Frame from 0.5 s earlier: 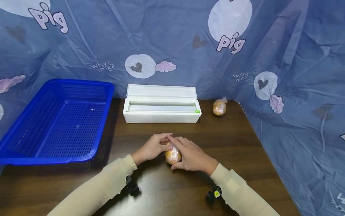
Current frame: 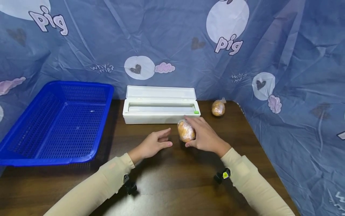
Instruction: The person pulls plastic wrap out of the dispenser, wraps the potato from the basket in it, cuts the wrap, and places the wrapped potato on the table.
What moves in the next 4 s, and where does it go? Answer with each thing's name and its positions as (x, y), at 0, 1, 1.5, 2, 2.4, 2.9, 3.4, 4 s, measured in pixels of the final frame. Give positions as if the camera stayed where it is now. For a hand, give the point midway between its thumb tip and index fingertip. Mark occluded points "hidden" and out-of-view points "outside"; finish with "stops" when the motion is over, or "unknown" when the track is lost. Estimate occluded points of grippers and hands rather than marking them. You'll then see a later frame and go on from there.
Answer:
plastic-wrapped potato: (186, 131) (207, 105) (205, 107) (203, 108) (203, 110) hidden hidden (208, 110)
left hand: (170, 134) (166, 142) (168, 148) (166, 147) (162, 142) (146, 121) (144, 119) (112, 124)
right hand: (183, 129) (203, 105) (201, 106) (198, 109) (199, 110) (192, 113) (190, 112) (185, 110)

